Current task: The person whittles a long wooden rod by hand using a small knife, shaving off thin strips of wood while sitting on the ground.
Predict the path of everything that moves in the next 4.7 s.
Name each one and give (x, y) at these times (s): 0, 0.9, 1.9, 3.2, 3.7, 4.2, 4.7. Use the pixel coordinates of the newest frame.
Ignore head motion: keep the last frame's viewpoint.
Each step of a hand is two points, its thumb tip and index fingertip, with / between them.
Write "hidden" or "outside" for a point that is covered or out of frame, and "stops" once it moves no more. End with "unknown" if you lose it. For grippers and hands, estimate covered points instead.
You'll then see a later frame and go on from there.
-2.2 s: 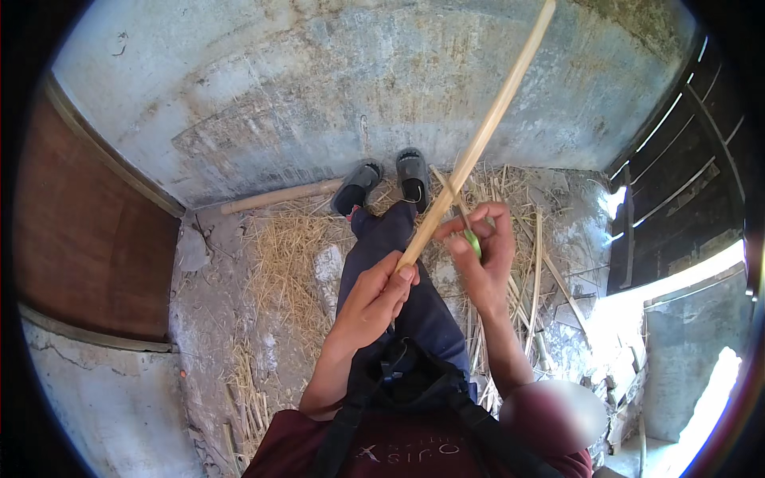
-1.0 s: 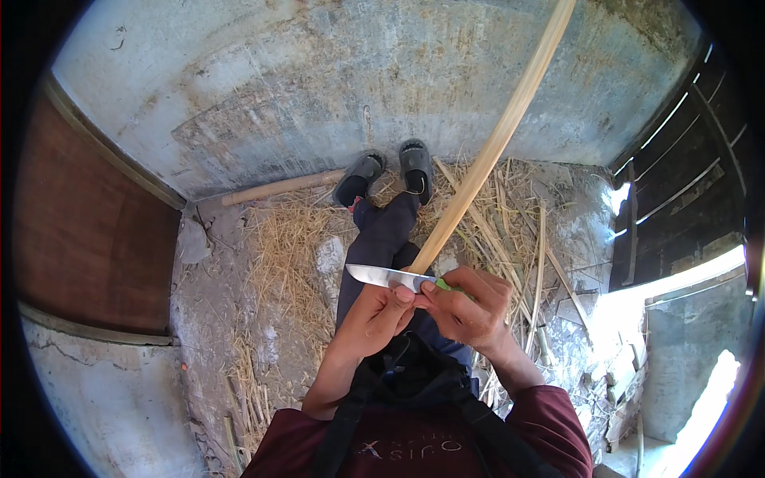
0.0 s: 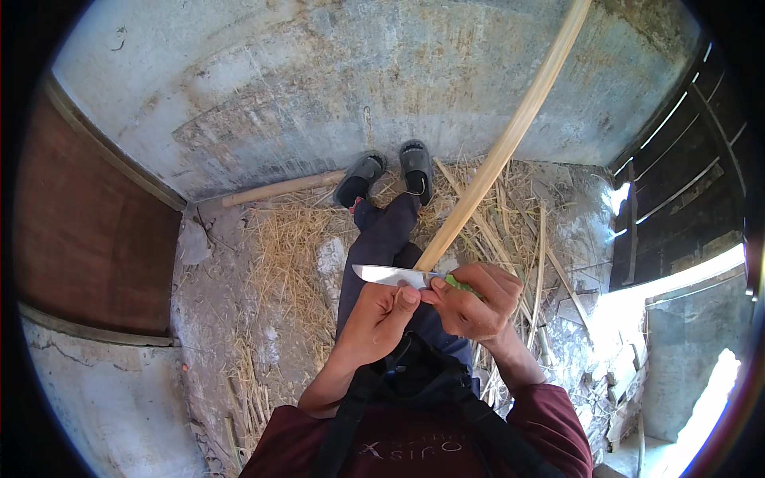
small knife with green handle: (427, 280) (490, 216) (428, 278) (420, 288) (415, 290) (419, 289) (429, 284)
left hand: (416, 290)/(426, 307) (412, 305)/(413, 307) (410, 292)/(415, 284) (414, 296)/(412, 300) (406, 291)/(417, 293) (418, 294)/(417, 301) (413, 294)/(405, 286)
right hand: (421, 289)/(438, 283) (486, 227)/(506, 236) (417, 293)/(438, 282) (415, 300)/(428, 295) (413, 302)/(428, 299) (416, 301)/(430, 293) (420, 293)/(442, 290)

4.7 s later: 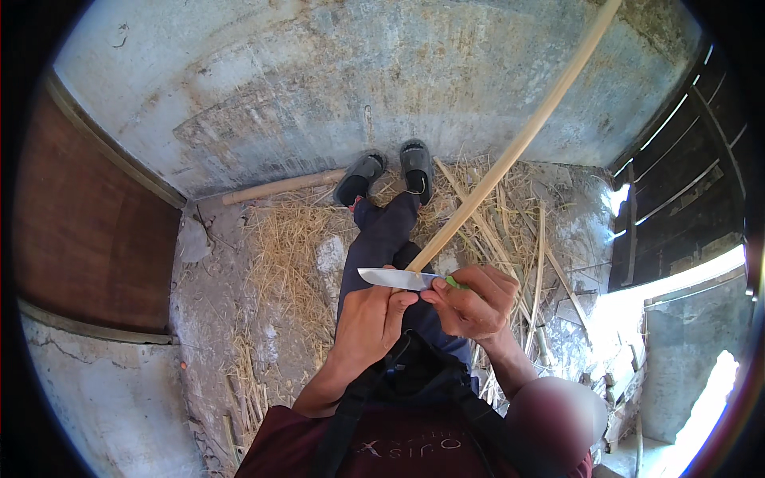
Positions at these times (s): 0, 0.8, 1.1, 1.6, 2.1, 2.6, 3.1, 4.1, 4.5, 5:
long wooden rod: (479, 195) (474, 202) (479, 199) (485, 199) (488, 204) (485, 201) (485, 200) (477, 196) (485, 206) (495, 208)
small knife with green handle: (429, 282) (457, 239) (419, 283) (429, 283) (447, 263) (429, 282) (430, 287) (424, 292) (422, 309) (426, 311)
left hand: (413, 292)/(406, 285) (405, 301)/(400, 300) (405, 296)/(407, 295) (412, 303)/(416, 285) (408, 294)/(412, 282) (410, 287)/(419, 291) (409, 292)/(429, 300) (396, 295)/(415, 312) (404, 309)/(429, 313) (406, 318)/(429, 321)
right hand: (420, 291)/(442, 288) (450, 250)/(469, 250) (411, 301)/(433, 287) (418, 297)/(439, 286) (435, 278)/(458, 270) (419, 296)/(437, 286) (418, 300)/(443, 292) (414, 304)/(431, 296) (411, 322)/(431, 312) (414, 320)/(435, 319)

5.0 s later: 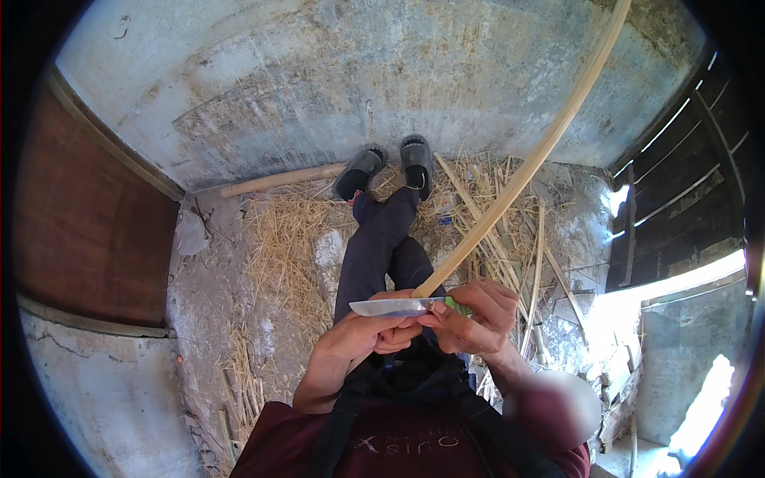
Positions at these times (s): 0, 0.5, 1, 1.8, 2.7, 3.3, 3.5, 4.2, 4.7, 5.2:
long wooden rod: (500, 204) (508, 206) (479, 196) (485, 205) (489, 197) (440, 218) (412, 197) (442, 180) (455, 183) (450, 191)
small knife with green handle: (428, 306) (512, 235) (419, 299) (516, 196) (466, 244) (571, 130) (519, 160) (421, 272) (421, 278) (488, 205)
left hand: (408, 313)/(430, 316) (395, 312)/(397, 343) (399, 305)/(417, 309) (389, 309)/(390, 335) (395, 305)/(400, 329) (372, 309)/(376, 325) (363, 285)/(372, 294) (403, 285)/(399, 276) (407, 296)/(414, 288) (400, 303)/(405, 298)
right hand: (416, 314)/(437, 314) (496, 243)/(523, 252) (407, 311)/(423, 300) (502, 210)/(516, 222) (457, 252)/(483, 260) (567, 132)/(564, 145) (525, 168)/(528, 174) (416, 290)/(433, 274) (411, 295)/(429, 281) (473, 215)/(494, 223)

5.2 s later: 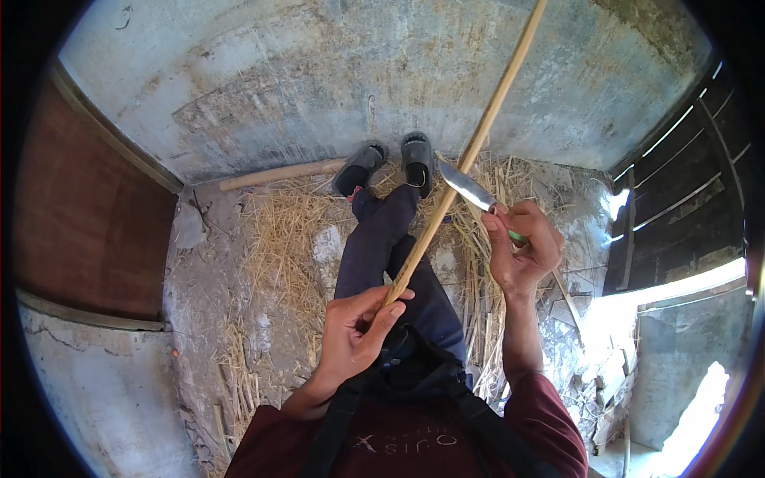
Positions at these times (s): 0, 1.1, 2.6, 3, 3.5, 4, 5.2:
long wooden rod: (453, 191) (464, 183) (395, 186) (410, 174) (432, 166) (439, 166) (438, 169)
small knife with green handle: (491, 207) (473, 206) hidden hidden (422, 249) (398, 264) (401, 249)
left hand: (400, 303)/(405, 299) (398, 304)/(410, 311) (346, 297)/(355, 309) (350, 269)/(368, 294) (373, 259)/(388, 292) (391, 283)/(387, 264) (393, 278)/(387, 268)
right hand: (476, 216)/(497, 225) (465, 212)/(490, 227) (510, 247)/(514, 249) (524, 209)/(523, 210) (424, 264)/(436, 254) (399, 280)/(410, 270) (401, 262)/(412, 256)

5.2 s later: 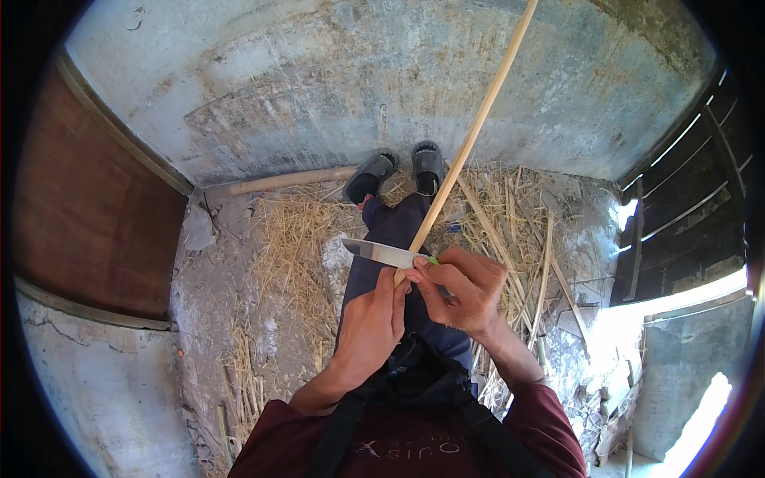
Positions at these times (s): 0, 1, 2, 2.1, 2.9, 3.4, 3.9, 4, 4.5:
long wooden rod: (451, 180) (459, 196) (456, 210) (452, 210) (421, 175) (452, 160) (454, 168) (459, 169) (452, 164)
small knife with green handle: (412, 259) (511, 153) (534, 101) (522, 110) (486, 179) (451, 240) (406, 276) (407, 277) (430, 246)
left hand: (403, 288)/(397, 278) (391, 313)/(384, 312) (386, 323)/(376, 320) (384, 323)/(375, 320) (374, 294)/(378, 314) (387, 278)/(403, 300) (398, 298)/(398, 282) (401, 300)/(400, 283) (397, 299)/(394, 302)
right hand: (412, 273)/(423, 266) (504, 160)/(514, 165) (526, 106)/(534, 110) (524, 107)/(531, 109) (538, 208)/(544, 212) (448, 255)/(461, 244) (406, 288)/(417, 284) (408, 289)/(419, 285) (425, 259)/(442, 253)

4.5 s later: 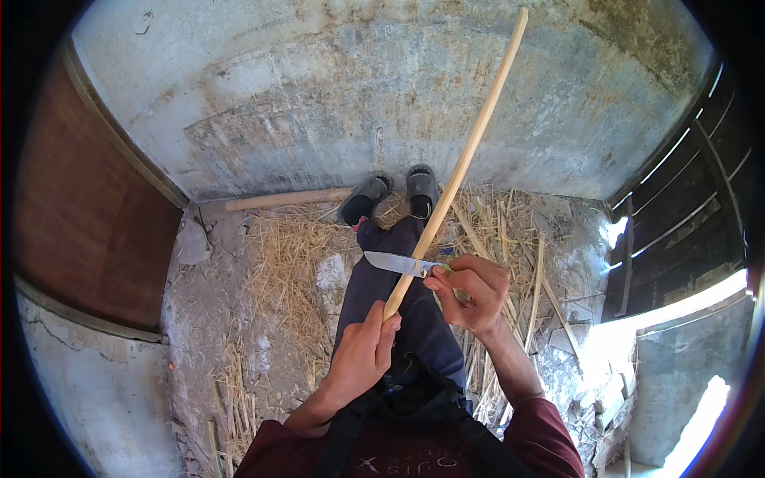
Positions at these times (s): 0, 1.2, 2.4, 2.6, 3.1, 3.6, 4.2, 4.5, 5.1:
long wooden rod: (449, 191) (434, 204) (450, 193) (458, 196) (459, 191) (456, 200) (448, 211) (440, 210) (423, 195)
small knife with green handle: (428, 269) (518, 177) (424, 281) (430, 276) (432, 258) (449, 226) (500, 181) (499, 162) (446, 241)
left hand: (396, 319)/(392, 322) (374, 339)/(368, 334) (390, 313)/(403, 321) (395, 320)/(400, 328) (393, 322)/(391, 331) (389, 323)/(387, 335) (381, 329)/(378, 338) (372, 332)/(368, 339) (367, 316)/(366, 328)
right hand: (423, 281)/(439, 275) (505, 194)/(513, 202) (419, 294)/(437, 285) (422, 289)/(445, 284) (426, 275)/(445, 273) (452, 245)/(469, 250) (481, 192)/(491, 198) (502, 171)/(507, 181) (454, 250)/(461, 232)

